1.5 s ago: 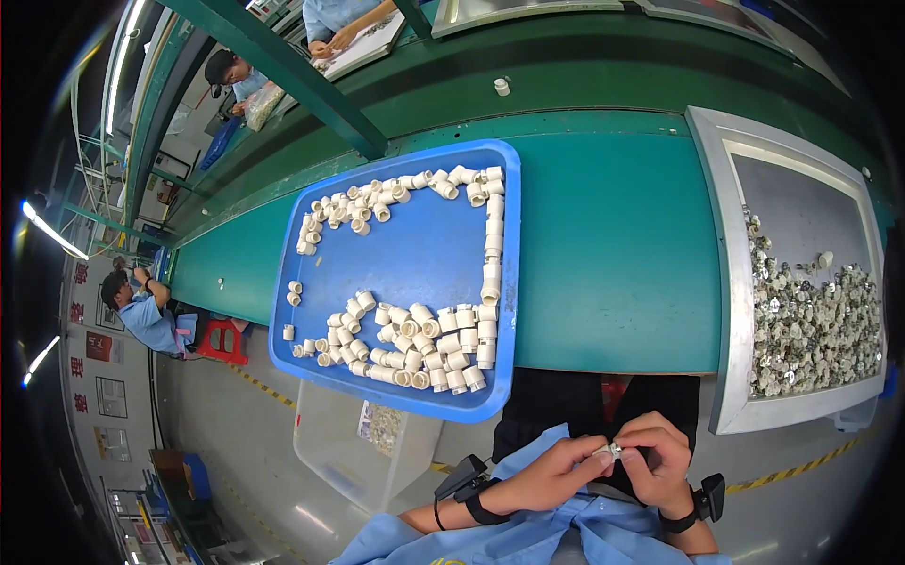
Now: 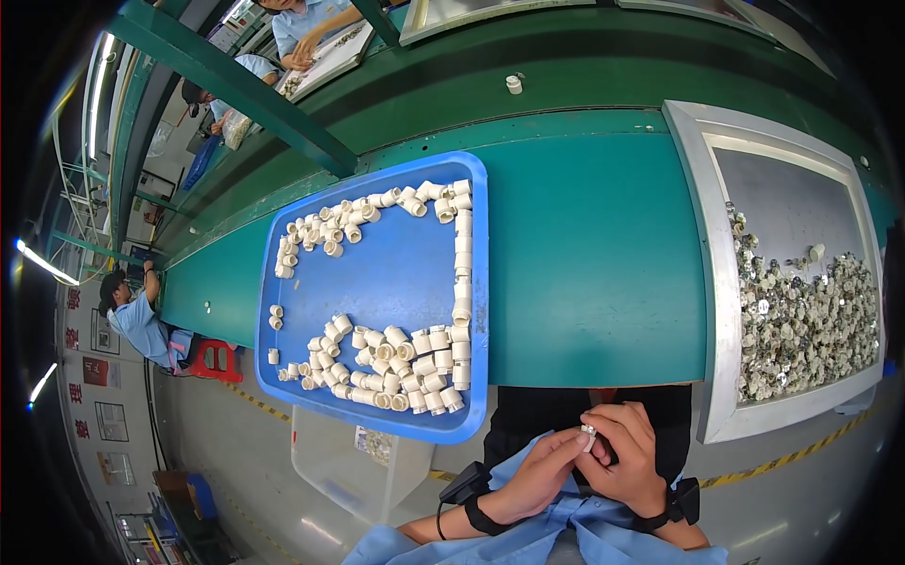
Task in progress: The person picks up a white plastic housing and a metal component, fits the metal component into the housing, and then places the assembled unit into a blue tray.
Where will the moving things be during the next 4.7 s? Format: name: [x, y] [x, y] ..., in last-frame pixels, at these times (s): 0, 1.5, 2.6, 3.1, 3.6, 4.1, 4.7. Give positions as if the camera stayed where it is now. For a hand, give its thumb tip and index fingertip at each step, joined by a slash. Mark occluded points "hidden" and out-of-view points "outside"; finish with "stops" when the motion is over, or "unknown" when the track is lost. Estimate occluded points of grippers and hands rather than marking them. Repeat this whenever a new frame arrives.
white plastic housing: [587, 441] [574, 415] [577, 417] [597, 420] [586, 433] [588, 447] [586, 478]
small metal component: [588, 429] [576, 403] [576, 415] [598, 410] [590, 427] [597, 445] [591, 474]
left hand: [581, 433]/[600, 451] [565, 410]/[590, 428] [561, 410]/[589, 429] [584, 416]/[604, 428] [587, 433]/[597, 441] [591, 446]/[596, 450] [585, 480]/[591, 487]
right hand: [581, 443]/[589, 420] [573, 428]/[587, 393] [564, 422]/[583, 396] [581, 426]/[587, 404] [588, 441]/[594, 416] [595, 462]/[599, 437] [593, 483]/[591, 469]

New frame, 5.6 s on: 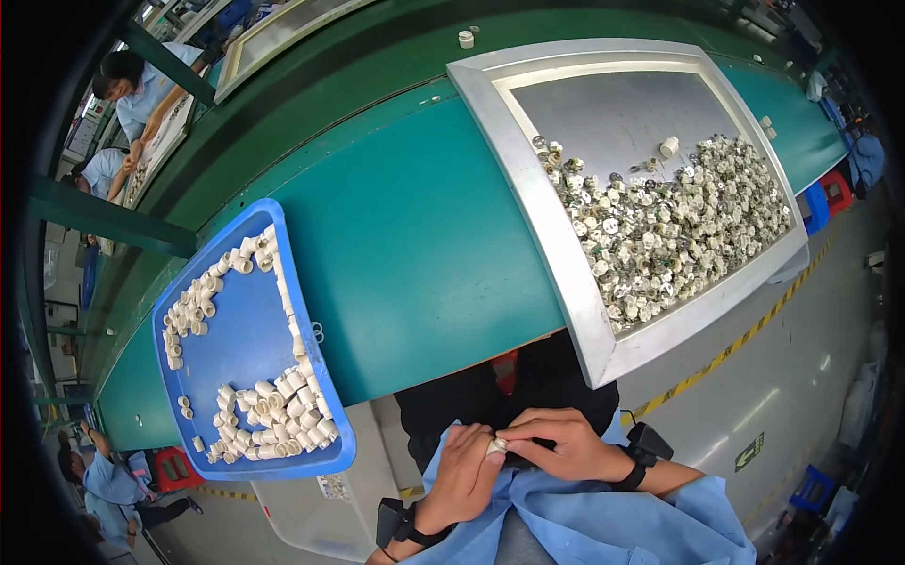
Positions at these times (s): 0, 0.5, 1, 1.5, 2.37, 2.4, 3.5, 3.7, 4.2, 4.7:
white plastic housing: [495, 449] [481, 447] [489, 453] [499, 476] [453, 371] [452, 369] [423, 352] [431, 352] [421, 339] [469, 359]
small metal component: [501, 444] [493, 439] [500, 446] [517, 465] [580, 296] [586, 300] [636, 139] [656, 92] [651, 81] [651, 81]
left hand: [503, 456]/[503, 451] [495, 450]/[491, 443] [499, 457]/[497, 451] [512, 485]/[505, 467] [452, 382]/[476, 367] [451, 385]/[477, 367] [458, 361]/[438, 343] [447, 346]/[439, 335] [424, 339]/[437, 325] [471, 348]/[502, 341]
right hand: [512, 447]/[502, 436] [509, 442]/[504, 429] [509, 455]/[505, 439] [528, 474]/[524, 456] [607, 293]/[580, 291] [608, 295]/[580, 293] [641, 144]/[637, 138] [657, 95]/[660, 90] [648, 168]/[640, 158] [617, 196]/[603, 176]

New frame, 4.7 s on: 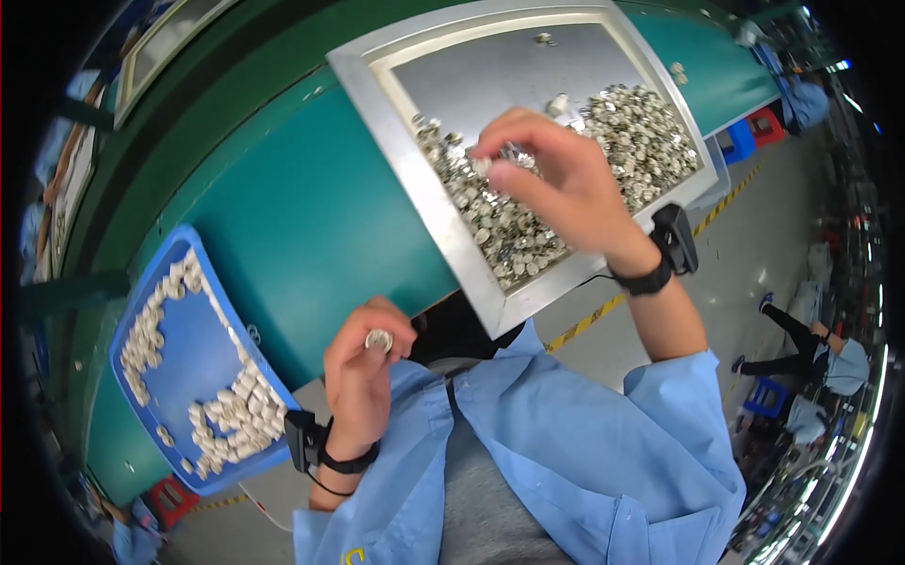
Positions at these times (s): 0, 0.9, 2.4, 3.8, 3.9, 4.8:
white plastic housing: [378, 342] [363, 356] [391, 325] [388, 372] [389, 370] [392, 338]
small metal component: [482, 165] [397, 347] [446, 304] [407, 366] [409, 364] [400, 323]
left hand: [376, 335]/[402, 319] [383, 342]/[390, 337] [414, 343]/[392, 306] [379, 378]/[394, 342] [378, 377]/[395, 340] [379, 344]/[384, 315]
right hand: [489, 179]/[476, 161] [411, 338]/[398, 326] [445, 308]/[434, 289] [418, 379]/[406, 347] [418, 379]/[407, 345] [413, 355]/[399, 314]

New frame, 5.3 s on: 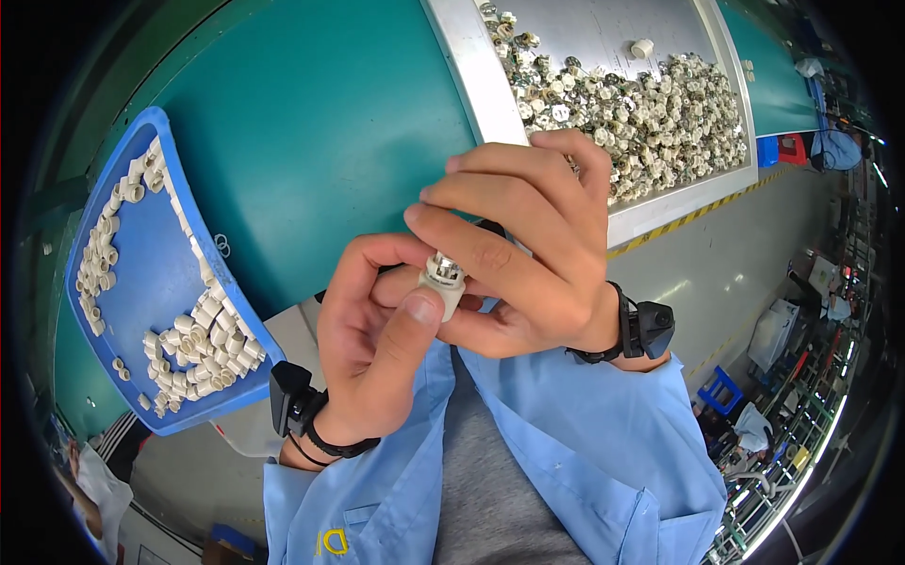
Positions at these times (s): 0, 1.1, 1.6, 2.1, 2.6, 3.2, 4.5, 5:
white plastic housing: [440, 292] [444, 295] [446, 294] [444, 296] [442, 234] outside outside outside
small metal component: [445, 266] [450, 274] [450, 275] [446, 282] [459, 212] hidden hidden hidden
white plastic housing: hidden hidden hidden hidden hidden hidden [126, 207] [226, 309]
left hand: [421, 302]/[431, 245] [468, 296]/[439, 300] [471, 297]/[454, 286] [477, 299]/[460, 279] [434, 313]/[454, 247] [314, 298]/[344, 265] [134, 217]/[128, 202] [231, 322]/[261, 280]
right hand: [424, 282]/[430, 219] [430, 290]/[440, 246] [422, 288]/[431, 241] [424, 294]/[427, 256] [484, 210]/[455, 171] outside [617, 65]/[612, 57] [521, 168]/[490, 100]

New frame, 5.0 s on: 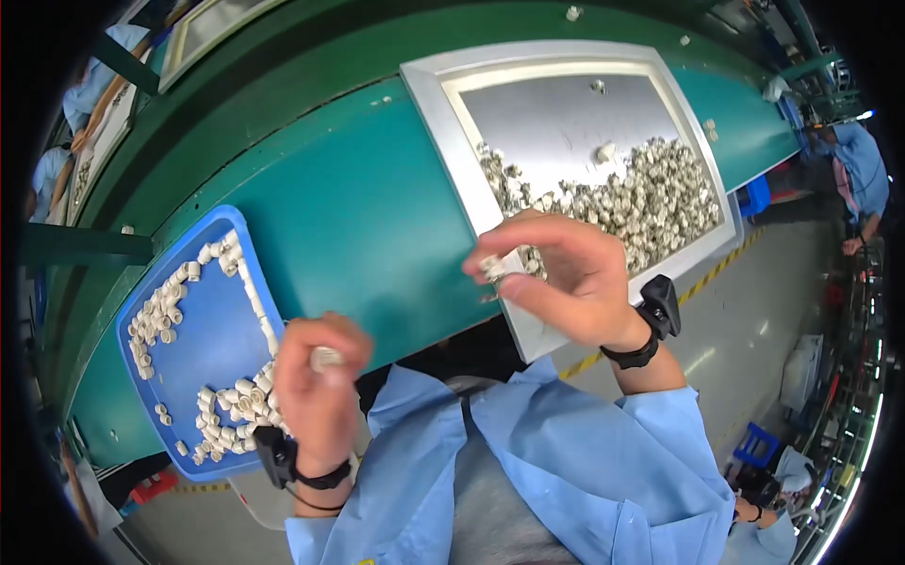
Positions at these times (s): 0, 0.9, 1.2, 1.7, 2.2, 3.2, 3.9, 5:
white plastic housing: [327, 360] [423, 364] [432, 368] [446, 349] [442, 346] [440, 352] [461, 341] [464, 337]
small metal component: [492, 267] [456, 351] [464, 362] [486, 339] [456, 352] [464, 356] [477, 328] hidden
left hand: [335, 366]/[349, 347] [443, 360]/[455, 350] [453, 365]/[465, 361] [429, 362]/[450, 324] [407, 335]/[442, 329] [431, 348]/[441, 339] [455, 350]/[475, 342] [458, 348]/[477, 342]
right hand: [510, 279]/[487, 241] [477, 348]/[476, 332] [480, 362]/[470, 346] [496, 342]/[488, 317] [466, 353]/[463, 336] [474, 361]/[471, 344] [457, 340]/[459, 292] [453, 340]/[448, 321]

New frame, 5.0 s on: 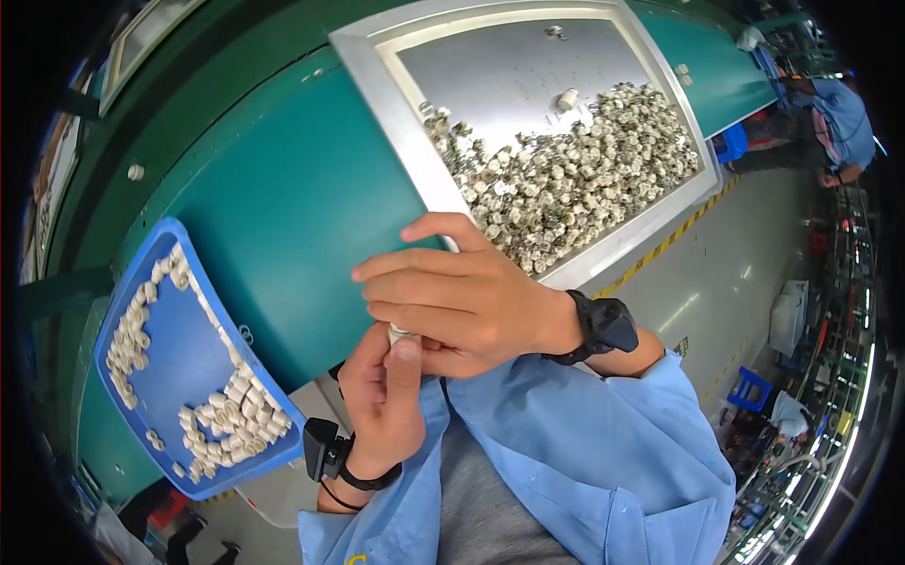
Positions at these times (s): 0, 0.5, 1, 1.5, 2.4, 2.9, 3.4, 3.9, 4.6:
white plastic housing: [400, 336] [368, 324] [377, 309] [421, 53] outside stops
small metal component: hidden [386, 312] [398, 295] hidden hidden hidden hidden hidden hidden
white plastic housing: hidden hidden hidden hidden hidden hidden hidden [142, 333] [280, 368]
small metal component: hidden hidden hidden hidden hidden hidden hidden [517, 196] [415, 310]
left hand: [406, 340]/[429, 329] [394, 336]/[405, 312] [387, 327]/[412, 309] [323, 297]/[386, 265] [360, 368]/[397, 340] [192, 397]/[190, 388] [159, 321]/[142, 323] [142, 341]/[136, 326] [277, 373]/[300, 348]
right hand: [401, 331]/[391, 310] [386, 322]/[374, 289] [391, 312]/[378, 286] [425, 81]/[419, 68] [542, 169]/[538, 140] [549, 177]/[550, 174] [550, 168]/[551, 161] [517, 217]/[502, 188] [424, 295]/[402, 298]

